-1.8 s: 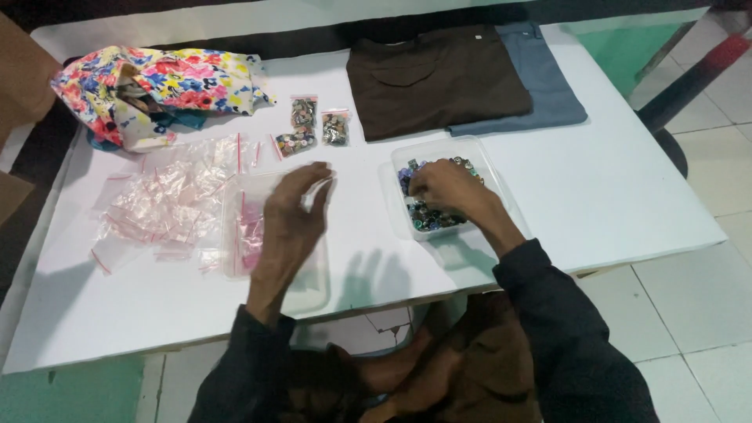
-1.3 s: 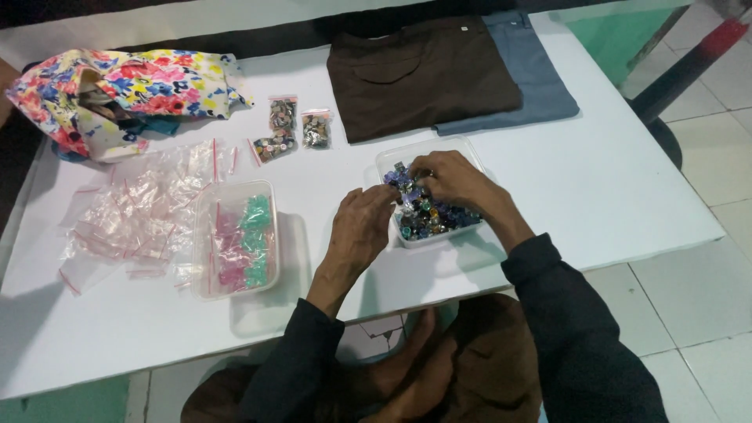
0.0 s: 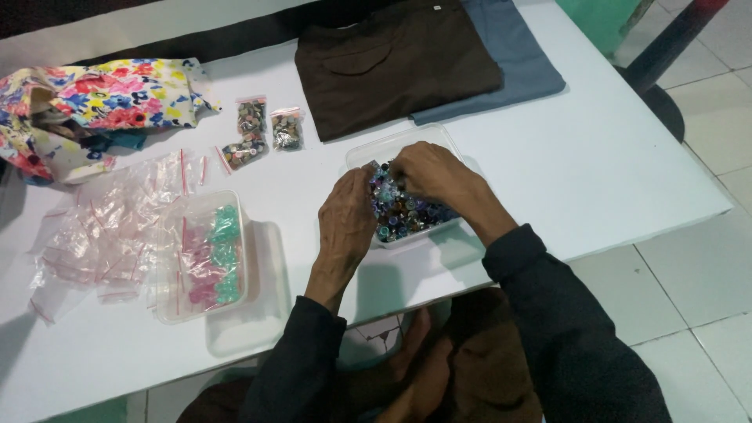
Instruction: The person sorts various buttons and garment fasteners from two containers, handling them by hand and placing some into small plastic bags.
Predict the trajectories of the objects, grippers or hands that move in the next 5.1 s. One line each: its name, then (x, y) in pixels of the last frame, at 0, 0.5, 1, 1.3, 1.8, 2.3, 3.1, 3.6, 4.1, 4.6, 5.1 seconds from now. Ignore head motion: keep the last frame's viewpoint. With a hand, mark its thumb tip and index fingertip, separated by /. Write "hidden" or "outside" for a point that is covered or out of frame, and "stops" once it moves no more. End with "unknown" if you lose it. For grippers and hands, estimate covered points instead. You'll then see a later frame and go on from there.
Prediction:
small teal buttons: hidden hidden hidden hidden hidden hidden (399, 178) (394, 177) (364, 176) (305, 219) (310, 223)
left hand: (365, 190)/(373, 170) (371, 193)/(381, 177) (381, 177)/(385, 186) (377, 184)/(383, 189) (368, 176)/(380, 169) (367, 176)/(374, 170) (373, 172)/(381, 162) (371, 177)/(380, 163) (362, 179)/(359, 165) (303, 226)/(303, 214) (309, 232)/(306, 216)
right hand: (409, 177)/(400, 179) (406, 172)/(407, 171) (417, 178)/(414, 178) (405, 171)/(407, 175) (406, 173)/(405, 173) (393, 174)/(395, 178) (397, 148)/(386, 169) (393, 173)/(386, 169) (365, 177)/(360, 166) (314, 225)/(306, 214) (316, 229)/(309, 209)

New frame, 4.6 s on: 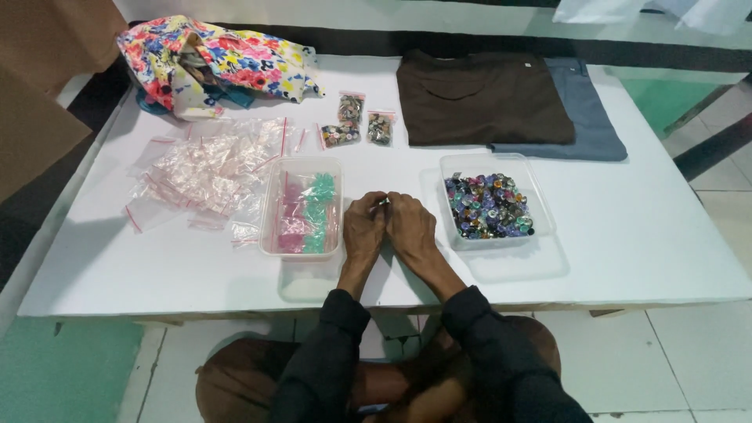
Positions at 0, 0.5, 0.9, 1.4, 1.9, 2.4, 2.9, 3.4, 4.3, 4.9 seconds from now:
left hand: (384, 206)/(388, 197) (385, 214)/(387, 199) (391, 201)/(392, 190) (462, 189)/(475, 178) (451, 183)/(465, 181) (455, 189)/(457, 193) (447, 191)/(454, 192) (449, 194)/(452, 194) (455, 188)/(461, 185) (450, 190)/(458, 185)
right hand: (394, 209)/(388, 198) (392, 213)/(389, 194) (401, 219)/(395, 195) (478, 199)/(470, 192) (483, 202)/(476, 199) (480, 197)/(480, 193) (500, 180)/(493, 178) (485, 194)/(483, 191) (482, 188)/(475, 186) (468, 202)/(469, 206)

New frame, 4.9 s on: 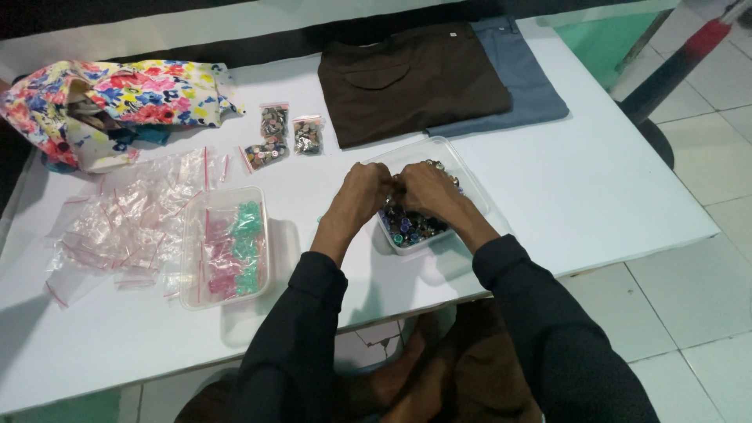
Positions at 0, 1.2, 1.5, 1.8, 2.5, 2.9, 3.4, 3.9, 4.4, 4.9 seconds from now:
small teal buttons: hidden hidden hidden (394, 175) (396, 174) (355, 184) (329, 238) hidden hidden hidden
left hand: (384, 188)/(392, 181) (391, 181)/(393, 178) (389, 181)/(394, 173) (390, 178)/(392, 161) (394, 180)/(396, 154) (352, 194)/(350, 175) (332, 246)/(328, 229) (320, 248)/(319, 228) (316, 243)/(321, 214) (325, 242)/(320, 214)
right hand: (405, 197)/(407, 201) (408, 190)/(410, 183) (409, 193)/(411, 191) (396, 178)/(391, 173) (399, 177)/(396, 171) (349, 186)/(346, 176) (333, 241)/(322, 231) (332, 237)/(333, 217) (339, 226)/(328, 217) (338, 225)/(328, 213)

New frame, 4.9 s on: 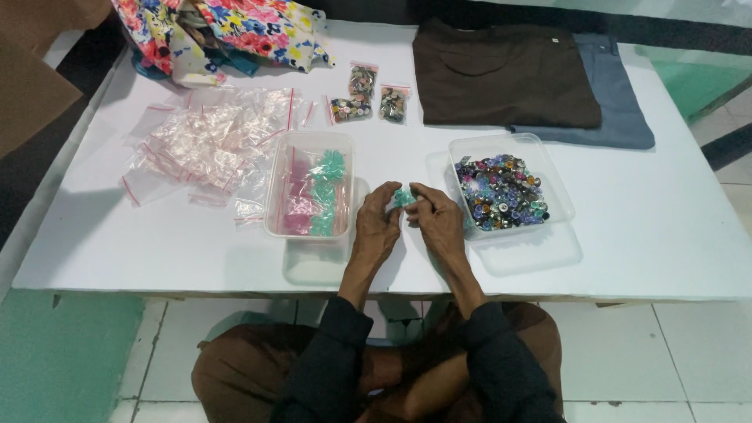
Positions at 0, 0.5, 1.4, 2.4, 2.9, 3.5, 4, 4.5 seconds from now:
left hand: (398, 212)/(400, 185) (401, 211)/(398, 186) (394, 212)/(395, 187) (395, 214)/(400, 191) (400, 208)/(404, 190) (468, 192)/(477, 192) (477, 185)/(481, 191) (459, 174)/(465, 180)
right hand: (420, 199)/(410, 185) (424, 197)/(411, 187) (425, 199)/(413, 189) (424, 206)/(412, 193) (416, 222)/(410, 201) (486, 190)/(483, 190) (517, 185)/(500, 184) (501, 196)/(500, 192)

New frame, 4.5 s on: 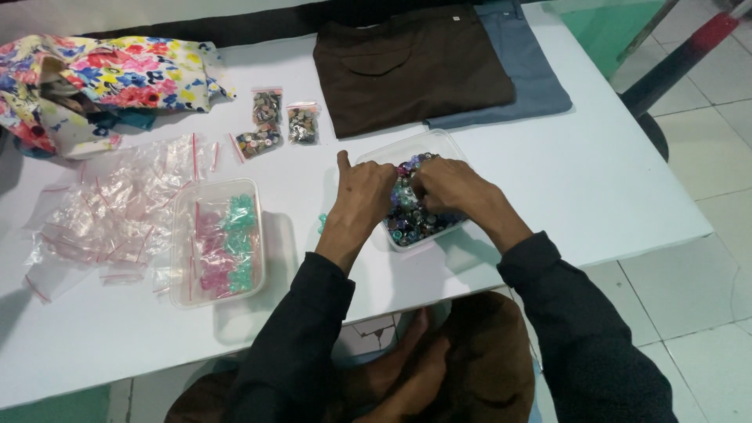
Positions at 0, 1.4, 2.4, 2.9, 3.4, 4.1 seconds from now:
teal button: hidden hidden (338, 224) (333, 238) (331, 239) hidden
left hand: (376, 187)/(385, 191) (396, 180)/(405, 179) (330, 240)/(319, 227) (315, 250)/(313, 239) (320, 248)/(318, 238) (358, 225)/(359, 210)
right hand: (424, 198)/(425, 194) (436, 175)/(429, 162) (339, 226)/(335, 217) (336, 240)/(332, 230) (336, 245)/(334, 235) (387, 200)/(384, 195)

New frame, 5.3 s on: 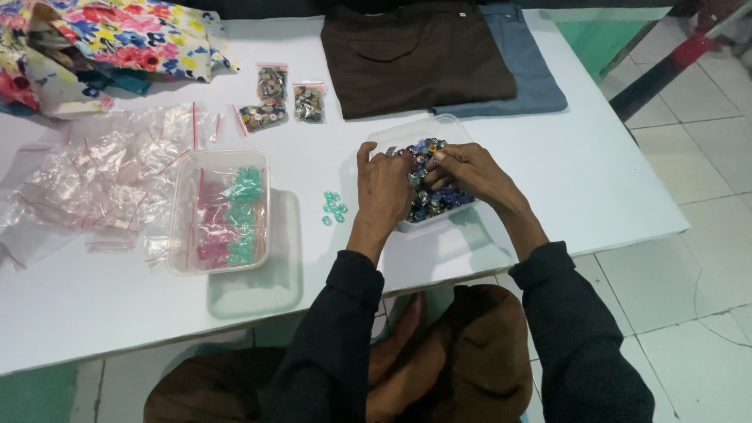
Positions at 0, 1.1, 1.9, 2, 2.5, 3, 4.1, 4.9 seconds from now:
left hand: (398, 179)/(409, 172) (397, 182)/(406, 161) (408, 184)/(418, 180) (408, 182)/(420, 178) (407, 169)/(416, 148) (398, 174)/(414, 150) (408, 182)/(415, 159) (418, 172)/(420, 164)
right hand: (433, 154)/(425, 168) (428, 159)/(421, 157) (459, 167)/(448, 168) (467, 178)/(456, 174) (459, 159)/(454, 155) (425, 164)/(413, 166) (434, 153)/(433, 155) (433, 156)/(424, 159)

